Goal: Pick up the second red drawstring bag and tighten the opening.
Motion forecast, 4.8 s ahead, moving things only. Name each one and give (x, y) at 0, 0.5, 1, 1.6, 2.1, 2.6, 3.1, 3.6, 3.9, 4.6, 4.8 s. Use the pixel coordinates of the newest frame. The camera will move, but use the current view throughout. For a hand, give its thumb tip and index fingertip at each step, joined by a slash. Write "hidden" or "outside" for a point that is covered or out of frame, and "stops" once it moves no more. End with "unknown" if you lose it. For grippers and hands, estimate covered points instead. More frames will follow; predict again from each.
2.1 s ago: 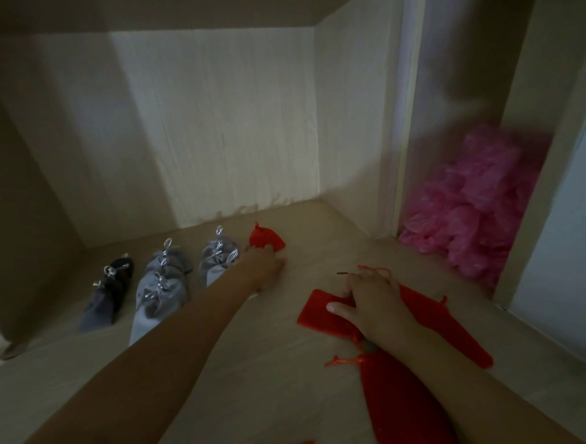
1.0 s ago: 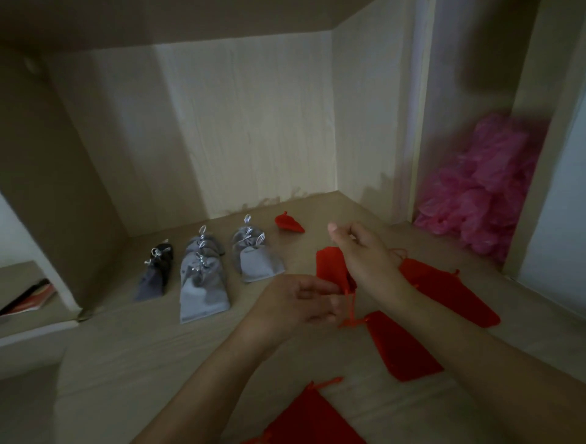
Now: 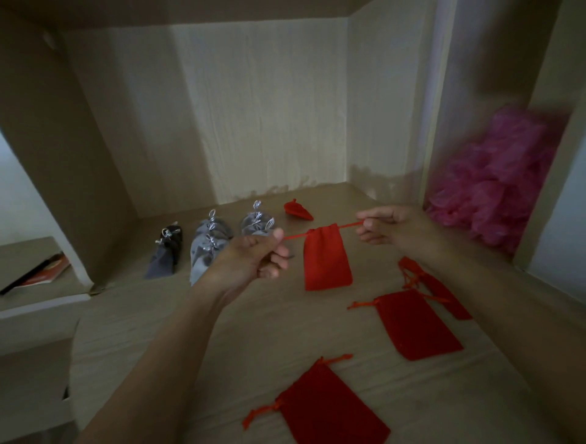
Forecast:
small red drawstring bag: (326, 258) (308, 251) (307, 293) (323, 296) (310, 296) (314, 290) (311, 295) (314, 281) (308, 261) (326, 256) (330, 268)
left hand: (284, 230)/(287, 255) (252, 218)/(254, 243) (290, 238)/(295, 222) (310, 250)/(316, 266) (314, 237)/(317, 261) (303, 231)/(314, 249) (307, 246)/(311, 235) (309, 239)/(316, 230) (293, 219)/(309, 219) (314, 260)/(322, 269) (324, 285)/(327, 292)
right hand: (364, 223)/(354, 214) (367, 217)/(367, 218) (328, 235)/(327, 224) (307, 244)/(325, 237) (307, 242)/(330, 239) (309, 256)/(303, 260) (311, 252)/(306, 247) (311, 250)/(304, 243) (338, 220)/(335, 225) (345, 222)/(345, 226) (347, 218)/(344, 233)

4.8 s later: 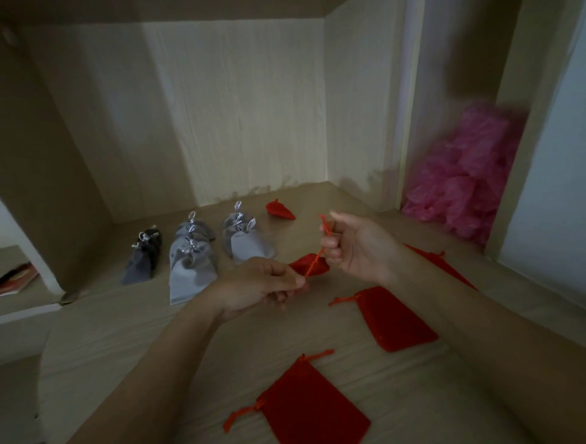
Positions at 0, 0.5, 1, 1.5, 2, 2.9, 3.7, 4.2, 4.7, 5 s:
small red drawstring bag: (309, 265) (302, 288) (288, 287) (286, 280) (293, 273) (301, 272) (310, 280) (290, 265) (302, 273) (283, 286)
left hand: (304, 282)/(307, 289) (298, 240)/(299, 256) (288, 238)/(297, 253) (281, 240)/(290, 244) (289, 251)/(296, 241) (289, 236)/(295, 251) (293, 238)/(299, 249) (284, 231)/(294, 233) (280, 226)/(295, 244) (282, 240)/(290, 238)
right hand: (326, 215)/(322, 230) (312, 237)/(317, 232) (300, 262)/(300, 261) (289, 256)/(278, 250) (295, 240)/(282, 239) (288, 247)/(292, 236) (293, 249)/(297, 243) (286, 240)/(286, 248) (284, 235)/(286, 247) (274, 246)/(283, 254)

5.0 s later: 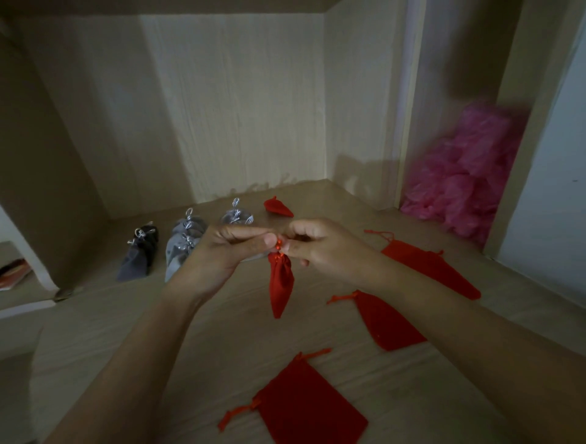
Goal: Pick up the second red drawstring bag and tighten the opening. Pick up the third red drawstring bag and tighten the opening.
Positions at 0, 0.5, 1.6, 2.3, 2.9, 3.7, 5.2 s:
small red drawstring bag: (280, 284) (283, 284) (273, 277) (277, 284) (319, 253) (321, 249) (286, 208)
bright orange-red drawstring bag: (396, 251) (396, 251) (396, 251) hidden hidden hidden (395, 264)
left hand: (280, 237)/(288, 235) (282, 248)/(286, 239) (287, 231)/(286, 224) (291, 231)/(285, 228) (298, 231)/(298, 248) (306, 235)/(304, 239) (310, 237)/(301, 241)
right hand: (271, 243)/(280, 252) (281, 242)/(284, 254) (287, 239)/(285, 242) (295, 240)/(295, 243) (308, 215)/(306, 224) (322, 208)/(323, 218) (382, 246)/(389, 232)

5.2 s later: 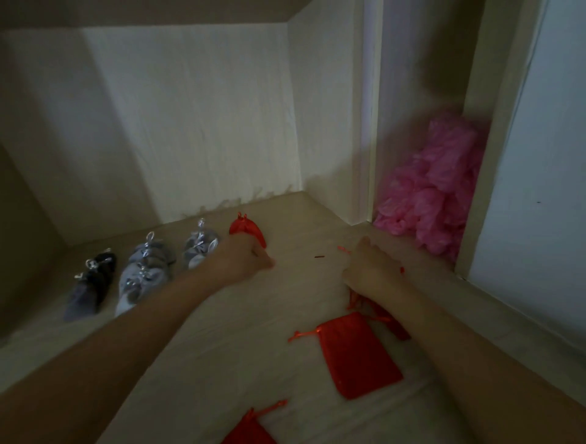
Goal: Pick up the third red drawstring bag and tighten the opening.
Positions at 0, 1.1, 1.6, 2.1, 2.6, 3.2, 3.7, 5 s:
small red drawstring bag: (247, 232) (218, 253) stops
bright orange-red drawstring bag: (362, 291) (267, 290) (289, 289) (284, 280) (278, 275) (232, 348) (228, 344) (230, 340)
left hand: (273, 263)/(265, 267) (243, 268)/(249, 295) (239, 285)/(246, 289) (198, 255)/(206, 284) (169, 246)/(165, 288) (202, 266)/(213, 242) (232, 280)/(243, 281) (224, 274)/(226, 268)
right hand: (351, 268)/(359, 251) (259, 242)/(250, 232) (318, 230)/(306, 220) (342, 236)/(336, 234) (344, 241)/(341, 235) (239, 257)/(230, 247) (231, 274)/(223, 258) (226, 282)/(223, 271)

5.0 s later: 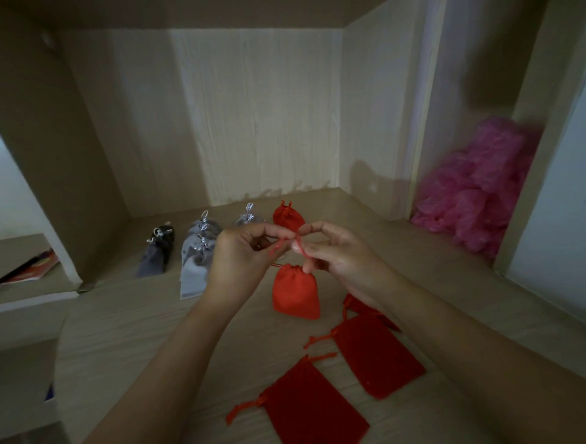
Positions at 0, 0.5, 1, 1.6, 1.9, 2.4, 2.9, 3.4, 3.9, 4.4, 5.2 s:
bright orange-red drawstring bag: (296, 293) (301, 292) (327, 287) (335, 293) (336, 295) (313, 291) (310, 291) (318, 278) (321, 271) (319, 284) (311, 281)
left hand: (290, 241)/(295, 234) (287, 226)/(300, 227) (284, 232)/(288, 247) (307, 279)/(308, 287) (301, 288)/(297, 299) (300, 266)/(292, 275) (292, 242)/(299, 254) (303, 251)/(309, 260) (304, 246)/(305, 262) (302, 250)/(309, 252) (298, 251)/(309, 251)
right hand: (293, 247)/(290, 237) (315, 227)/(310, 228) (340, 223)/(354, 225) (321, 220)/(327, 238) (310, 283)/(318, 269) (311, 282)/(324, 279) (307, 247)/(318, 269) (302, 249)/(295, 244) (301, 245)/(297, 240) (300, 256)/(308, 248) (300, 255)/(298, 255)

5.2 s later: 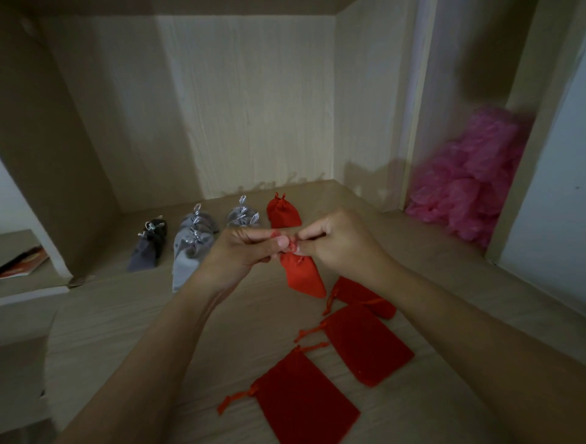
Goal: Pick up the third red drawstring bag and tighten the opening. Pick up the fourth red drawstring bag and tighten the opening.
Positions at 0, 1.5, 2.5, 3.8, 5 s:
bright orange-red drawstring bag: (302, 272) (305, 264) (292, 251) (288, 211) (301, 216)
dark red drawstring bag: (364, 297) (364, 297) (364, 297) (364, 297) (334, 255)
left hand: (289, 242)/(300, 241) (289, 231)/(287, 226) (284, 237)/(280, 225) (278, 215)/(278, 212) (301, 248)/(312, 226)
right hand: (291, 246)/(290, 246) (301, 233)/(298, 234) (312, 238)/(307, 231) (335, 265)/(333, 259) (320, 233)/(329, 227)

